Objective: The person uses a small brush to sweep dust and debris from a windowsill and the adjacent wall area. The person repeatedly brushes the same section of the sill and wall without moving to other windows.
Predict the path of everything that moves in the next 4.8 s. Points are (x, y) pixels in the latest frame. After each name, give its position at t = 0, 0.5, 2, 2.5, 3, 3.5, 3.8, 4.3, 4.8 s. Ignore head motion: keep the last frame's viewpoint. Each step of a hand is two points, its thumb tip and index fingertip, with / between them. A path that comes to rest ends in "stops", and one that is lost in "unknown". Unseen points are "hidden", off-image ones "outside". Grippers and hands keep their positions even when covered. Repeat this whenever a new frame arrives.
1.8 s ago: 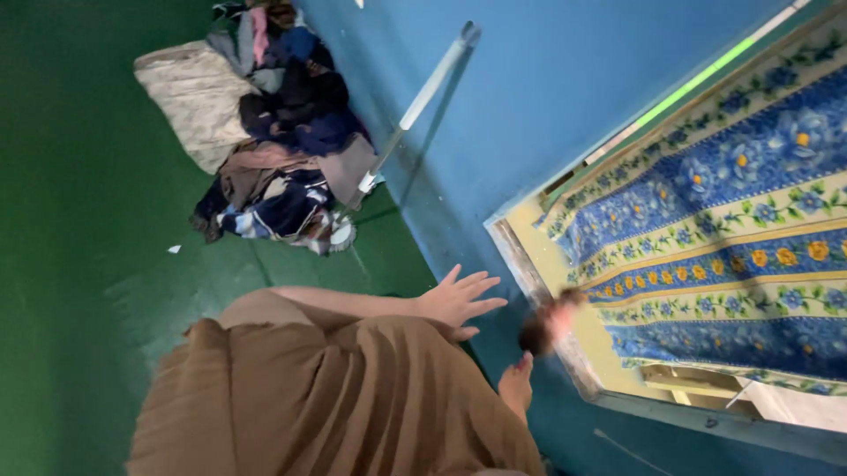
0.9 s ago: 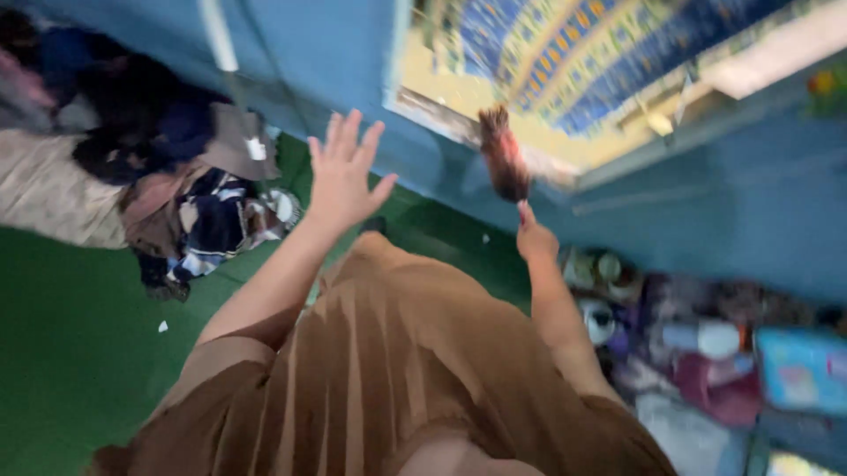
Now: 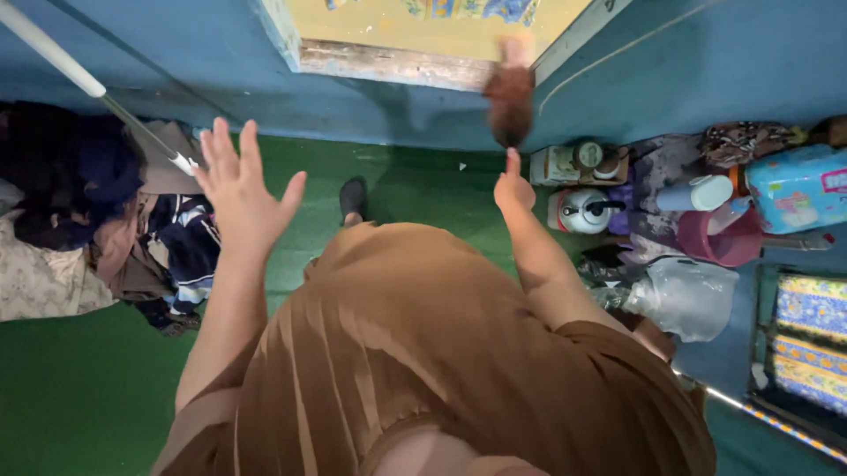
brown feather duster with red handle: (511, 107) (444, 107) (551, 128) (541, 128) (551, 106) (575, 82) (545, 109) (547, 106) (507, 99)
left hand: (302, 178)/(249, 123) (342, 180)/(300, 121) (425, 166)/(419, 103) (397, 164)/(381, 100) (370, 167)/(348, 106) (374, 165)/(350, 107) (386, 156)/(366, 97) (376, 147)/(358, 83) (328, 164)/(298, 104)
right hand: (508, 174)/(516, 151) (461, 176)/(472, 155) (537, 190)/(539, 203) (528, 188)/(527, 199) (528, 173)/(524, 186) (537, 165)/(540, 172) (536, 170)/(543, 177) (535, 187)/(549, 169) (480, 162)/(491, 140)

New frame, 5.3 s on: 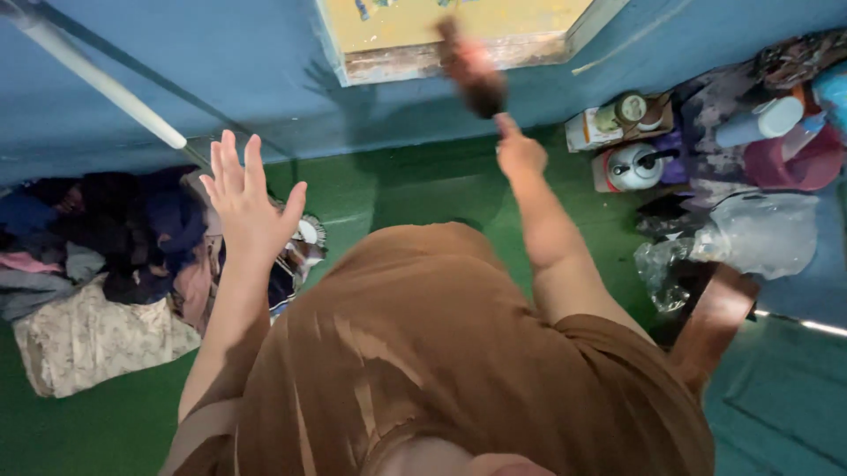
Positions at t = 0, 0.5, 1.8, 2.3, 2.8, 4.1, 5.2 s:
brown feather duster with red handle: (478, 82) (410, 121) (513, 98) (419, 87) (451, 105) (399, 105) (341, 114)
left hand: (306, 184)/(256, 136) (339, 184)/(298, 133) (328, 184)/(288, 136) (322, 182)/(284, 131) (295, 244)/(318, 201) (318, 192)/(277, 144) (297, 204)/(249, 162)
right hand: (503, 144)/(500, 118) (449, 185)/(443, 159) (517, 176)/(523, 152) (454, 173)/(456, 145) (474, 177)/(479, 156) (433, 171)/(428, 144) (393, 168)/(389, 143)

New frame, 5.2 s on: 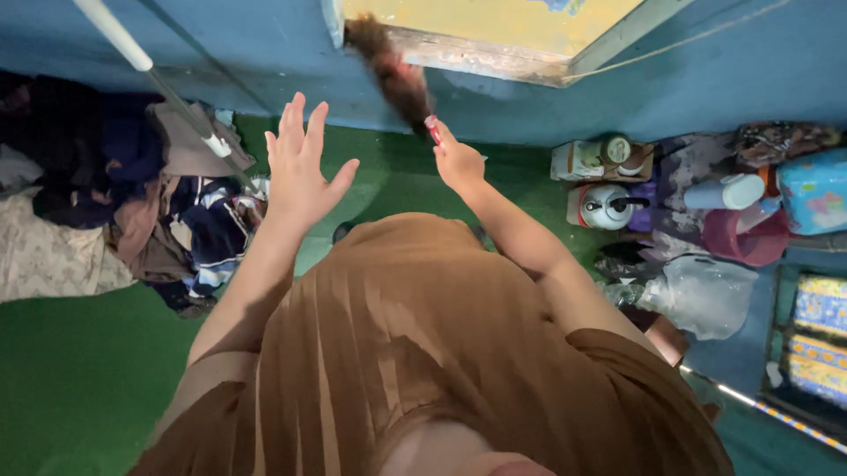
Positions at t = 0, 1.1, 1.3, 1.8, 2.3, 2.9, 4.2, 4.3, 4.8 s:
brown feather duster with red handle: (400, 83) (468, 98) (468, 98) (449, 91) (581, 105) (448, 71) (570, 95) (575, 94) (596, 75)
left hand: (355, 161)/(324, 105) (382, 154)/(356, 94) (385, 161)/(364, 101) (390, 158)/(369, 97) (380, 164)/(355, 109) (403, 159)/(386, 100) (381, 165)/(360, 107) stops
right hand: (437, 150)/(438, 124) (478, 174)/(484, 154) (497, 168)/(497, 146) (485, 162)/(492, 137) (560, 173)/(575, 150) (494, 166)/(501, 140) (558, 155)/(568, 146) (563, 147)/(572, 140) (569, 146)/(584, 137)

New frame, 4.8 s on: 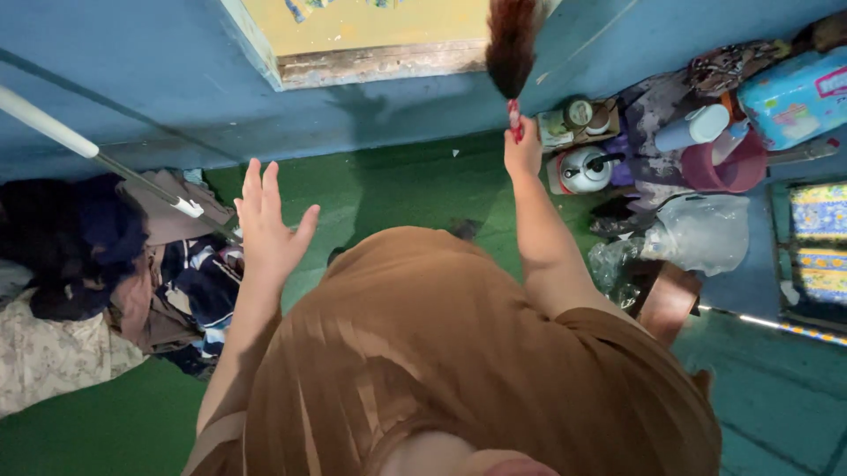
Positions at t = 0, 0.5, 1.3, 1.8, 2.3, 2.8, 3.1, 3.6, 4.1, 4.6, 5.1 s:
brown feather duster with red handle: (511, 58) (497, 70) (437, 76) (486, 84) (489, 85) (451, 86) (488, 60) (487, 81) (464, 90) (478, 86) (482, 53)
left hand: (316, 208)/(274, 164) (318, 208)/(279, 163) (317, 214)/(275, 171) (318, 210)/(278, 166) (319, 212)/(277, 168) (319, 214)/(279, 169) (318, 213)/(278, 170) (313, 215)/(273, 170) (314, 218)/(275, 173) (312, 218)/(273, 172) (315, 225)/(276, 181)
right hand: (507, 131)/(519, 119) (498, 135)/(503, 123) (483, 118)/(486, 106) (477, 130)/(483, 125) (495, 132)/(501, 126) (471, 135)/(479, 128) (488, 111)/(495, 107) (487, 123)/(493, 122) (465, 142)/(470, 136) (472, 135)/(478, 128) (481, 127)/(489, 110)

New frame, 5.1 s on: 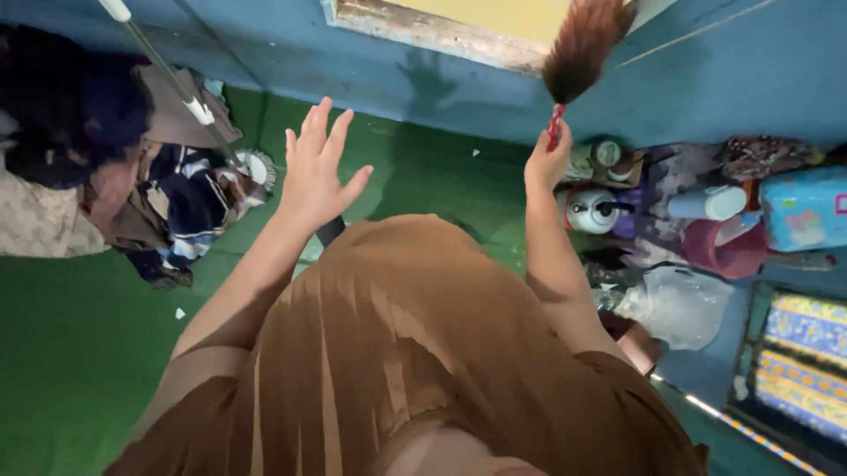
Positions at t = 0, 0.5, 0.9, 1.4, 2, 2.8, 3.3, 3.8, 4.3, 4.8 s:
brown feather duster with red handle: (577, 62) (537, 102) (456, 77) (488, 76) (576, 81) (565, 64) (406, 65) (575, 78) (475, 69) (414, 54)
left hand: (367, 173)/(348, 114) (361, 172)/(340, 112) (370, 175)/(351, 117) (364, 172)/(342, 116) (369, 172)/(349, 114) (362, 178)/(338, 121) (366, 175)/(346, 120) (366, 174)/(350, 116) (361, 174)/(346, 116) (354, 178)/(330, 121)
right hand: (545, 135)/(560, 122) (527, 157)/(533, 149) (463, 147)/(467, 135) (507, 146)/(513, 131) (552, 136)/(561, 130) (564, 108)/(566, 92) (453, 120)/(454, 102) (567, 149)/(574, 138) (483, 154)/(491, 138) (454, 133)/(459, 112)

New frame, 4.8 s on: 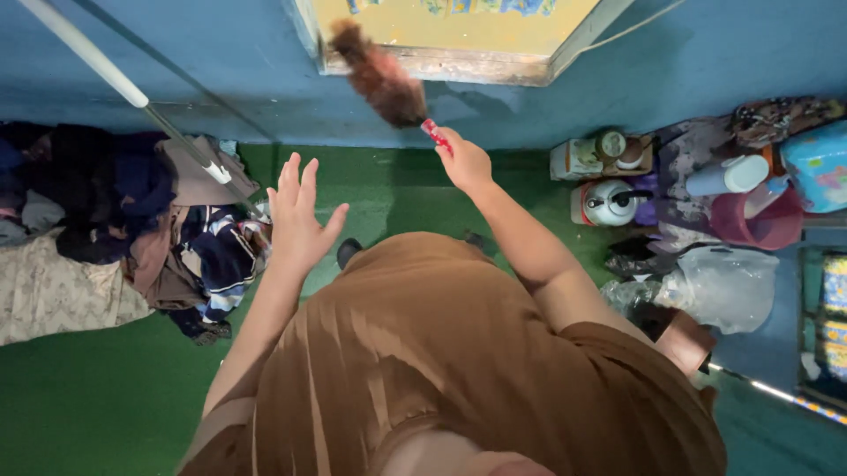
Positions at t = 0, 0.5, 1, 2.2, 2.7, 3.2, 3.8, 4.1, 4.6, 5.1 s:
brown feather duster with red handle: (386, 86) (368, 62) (528, 80) (393, 106) (497, 95) (481, 93) (410, 81) (431, 93) (390, 96) (529, 100)
left hand: (346, 208)/(315, 160) (337, 212)/(304, 164) (340, 211)/(306, 164) (387, 224)/(376, 178) (374, 227)/(358, 182) (376, 225)/(360, 181) stops
right hand: (436, 151)/(438, 131) (418, 120)/(419, 103) (509, 130)/(517, 125) (444, 164)/(444, 149) (479, 163)/(488, 150) (502, 160)/(502, 147) (432, 144)/(437, 125) (460, 154)/(462, 140) (425, 157)/(424, 142) (523, 179)/(533, 164)

